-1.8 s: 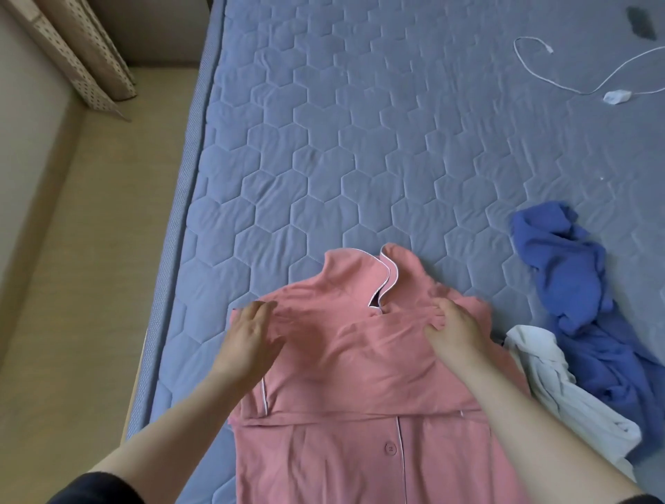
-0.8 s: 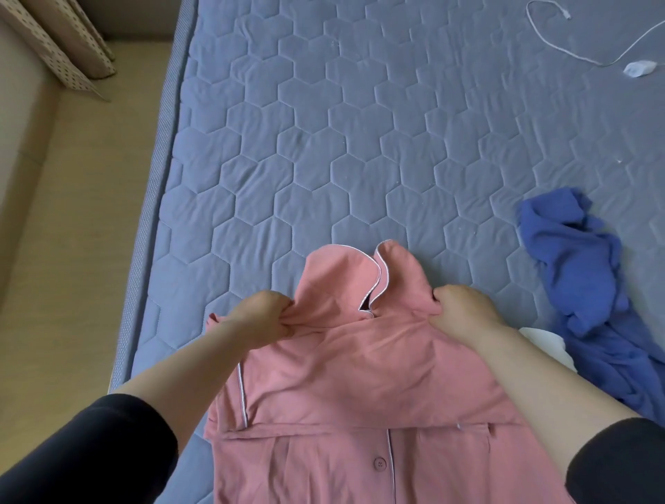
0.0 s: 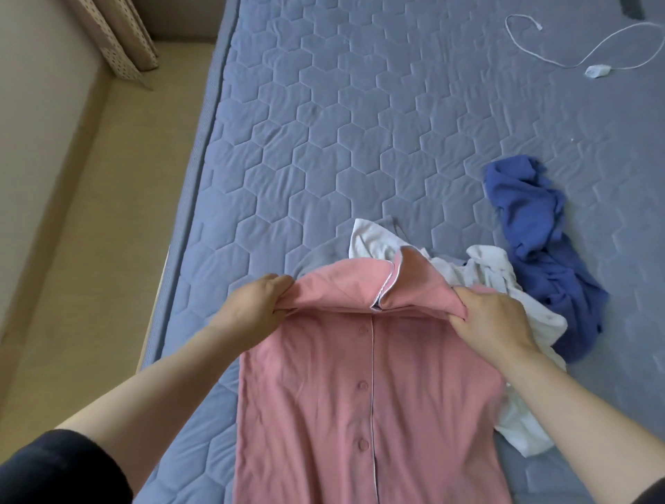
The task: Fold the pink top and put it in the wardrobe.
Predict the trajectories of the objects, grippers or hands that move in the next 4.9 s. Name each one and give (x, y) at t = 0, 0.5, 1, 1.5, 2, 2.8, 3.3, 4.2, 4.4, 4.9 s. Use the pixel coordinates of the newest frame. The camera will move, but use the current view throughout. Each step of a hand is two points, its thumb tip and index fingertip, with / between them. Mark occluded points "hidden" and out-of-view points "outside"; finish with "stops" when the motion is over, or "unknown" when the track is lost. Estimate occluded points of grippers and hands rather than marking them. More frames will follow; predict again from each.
pink top: (371, 379) (365, 416) (365, 423) (362, 418) (363, 416) (365, 413) (368, 417) (357, 424) (351, 408) (388, 434)
left hand: (291, 304)/(278, 300) (302, 462)/(301, 419) (328, 436)/(320, 431) (316, 450)/(305, 458) (318, 448)/(306, 451) (334, 467)/(326, 483) (256, 489)/(238, 489) (326, 484)/(327, 489) (379, 459)/(381, 455) (482, 398)/(491, 358)
right hand: (456, 313)/(458, 300) (427, 446)/(431, 406) (431, 444)/(441, 441) (447, 451)/(457, 463) (412, 455)/(418, 465) (411, 482)/(411, 497) (375, 490)/(381, 500) (456, 493)/(453, 492) (497, 502)/(508, 491) (514, 501)/outside

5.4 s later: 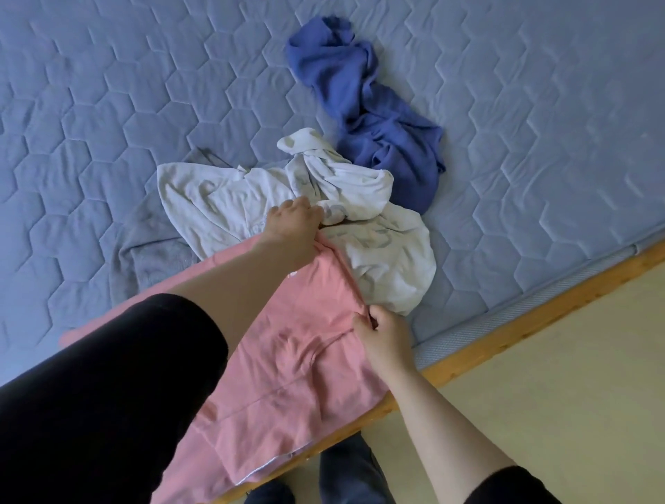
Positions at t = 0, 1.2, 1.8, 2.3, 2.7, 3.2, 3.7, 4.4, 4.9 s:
pink top: (272, 353) (114, 428) (128, 420) (144, 410) (140, 417) (161, 408) (110, 437) hidden hidden
left hand: (318, 241)/(318, 220) (32, 348)/(67, 338) (44, 370)/(59, 366) (59, 393)/(53, 355) (95, 432)/(91, 432) (104, 421)/(114, 429) (22, 440)/(28, 442) unknown
right hand: (354, 314)/(371, 332) (111, 455)/(120, 461) (67, 464)/(76, 464) (109, 477)/(122, 461) (160, 420)/(158, 415) (182, 394)/(219, 371) (141, 386)/(175, 359) unknown

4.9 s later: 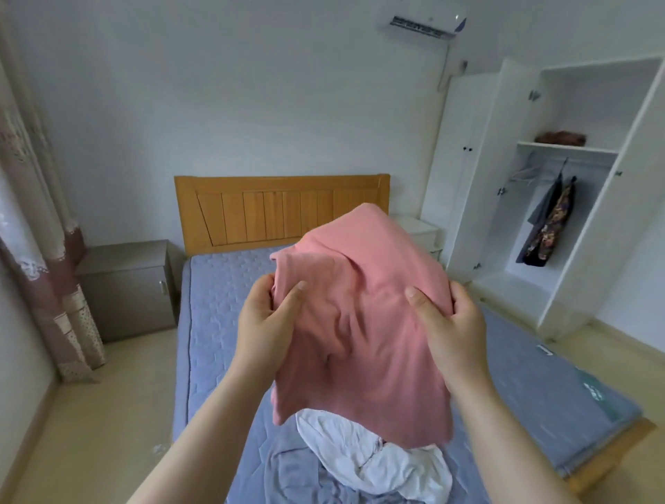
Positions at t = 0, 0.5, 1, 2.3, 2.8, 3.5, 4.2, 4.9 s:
pink top: (362, 327) (598, 284) outside outside outside outside outside outside
left hand: (300, 281)/(298, 283) (513, 212)/(507, 213) outside outside outside outside outside outside
right hand: (410, 289)/(419, 279) outside outside outside outside outside outside outside

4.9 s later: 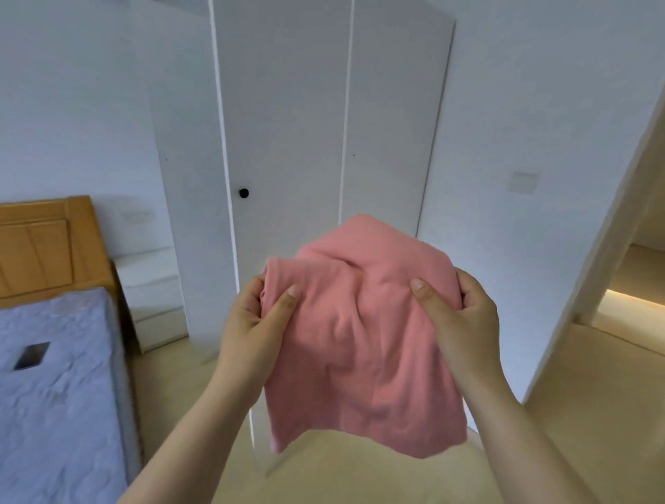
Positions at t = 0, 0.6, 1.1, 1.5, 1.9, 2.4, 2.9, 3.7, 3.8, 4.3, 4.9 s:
pink top: (364, 336) (186, 275) (143, 236) (97, 217) (100, 199) (148, 174) (189, 164) (251, 127) (259, 123) (305, 145) (290, 139)
left hand: (294, 288)/(295, 282) (113, 251)/(113, 250) (75, 217)/(75, 215) (34, 196)/(33, 196) (51, 177)/(49, 176) (117, 153)/(116, 151) (168, 147)/(169, 145) (237, 109)/(239, 108) (245, 105)/(248, 103) (292, 131)/(296, 127) (288, 129)/(295, 125)
right hand: (417, 281)/(427, 272) (220, 230)/(228, 223) (167, 199)/(172, 192) (121, 185)/(128, 180) (121, 173)/(126, 169) (167, 154)/(172, 152) (206, 149)/(210, 146) (261, 109)/(263, 106) (269, 105)/(271, 102) (311, 129)/(322, 132) (285, 132)/(296, 130)

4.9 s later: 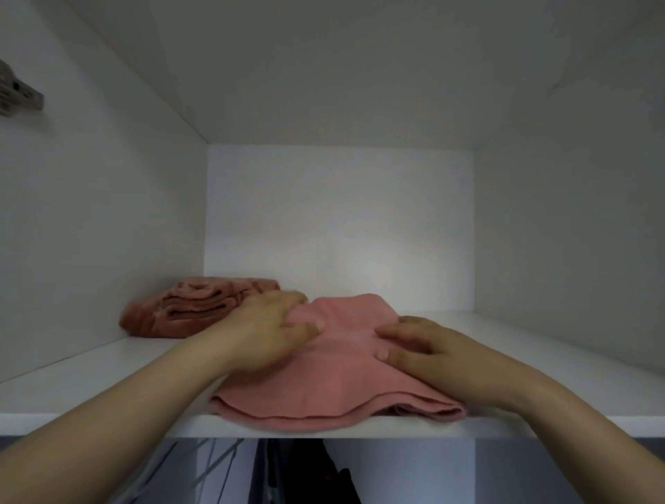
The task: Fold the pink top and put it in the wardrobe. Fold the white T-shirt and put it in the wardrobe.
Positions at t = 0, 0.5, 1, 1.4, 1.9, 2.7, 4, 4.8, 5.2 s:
pink top: (341, 358) (339, 345) (338, 323) (334, 316) (332, 315) (324, 318) hidden hidden hidden
left hand: (323, 322)/(307, 297) (343, 372)/(326, 340) (339, 340)/(325, 324) (333, 330)/(320, 317) (332, 327)/(307, 319) (285, 307)/(292, 309) unknown
right hand: (376, 349)/(370, 322) (365, 345)/(360, 325) (357, 326)/(356, 313) (350, 318)/(350, 307) (347, 316)/(347, 308) (364, 319)/(347, 306) unknown

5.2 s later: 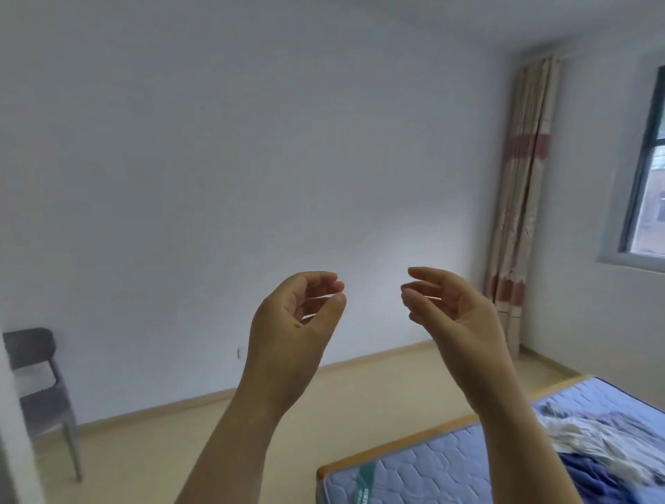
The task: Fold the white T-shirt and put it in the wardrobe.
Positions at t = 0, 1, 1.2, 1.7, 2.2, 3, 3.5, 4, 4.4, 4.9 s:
left hand: (339, 295)/(341, 277) (371, 350)/(371, 342) (347, 332)/(348, 326) (339, 302)/(340, 297) (349, 287)/(350, 283) (357, 276)/(360, 273) (397, 273)/(400, 270) (428, 268)/(430, 266) (458, 273)/(462, 272) (501, 279)/(504, 278)
right hand: (406, 292)/(407, 269) (413, 354)/(413, 342) (379, 338)/(379, 329) (358, 308)/(361, 301) (363, 295)/(366, 291) (366, 284)/(370, 281) (407, 281)/(411, 278) (434, 279)/(437, 276) (467, 285)/(471, 283) (514, 295)/(517, 293)

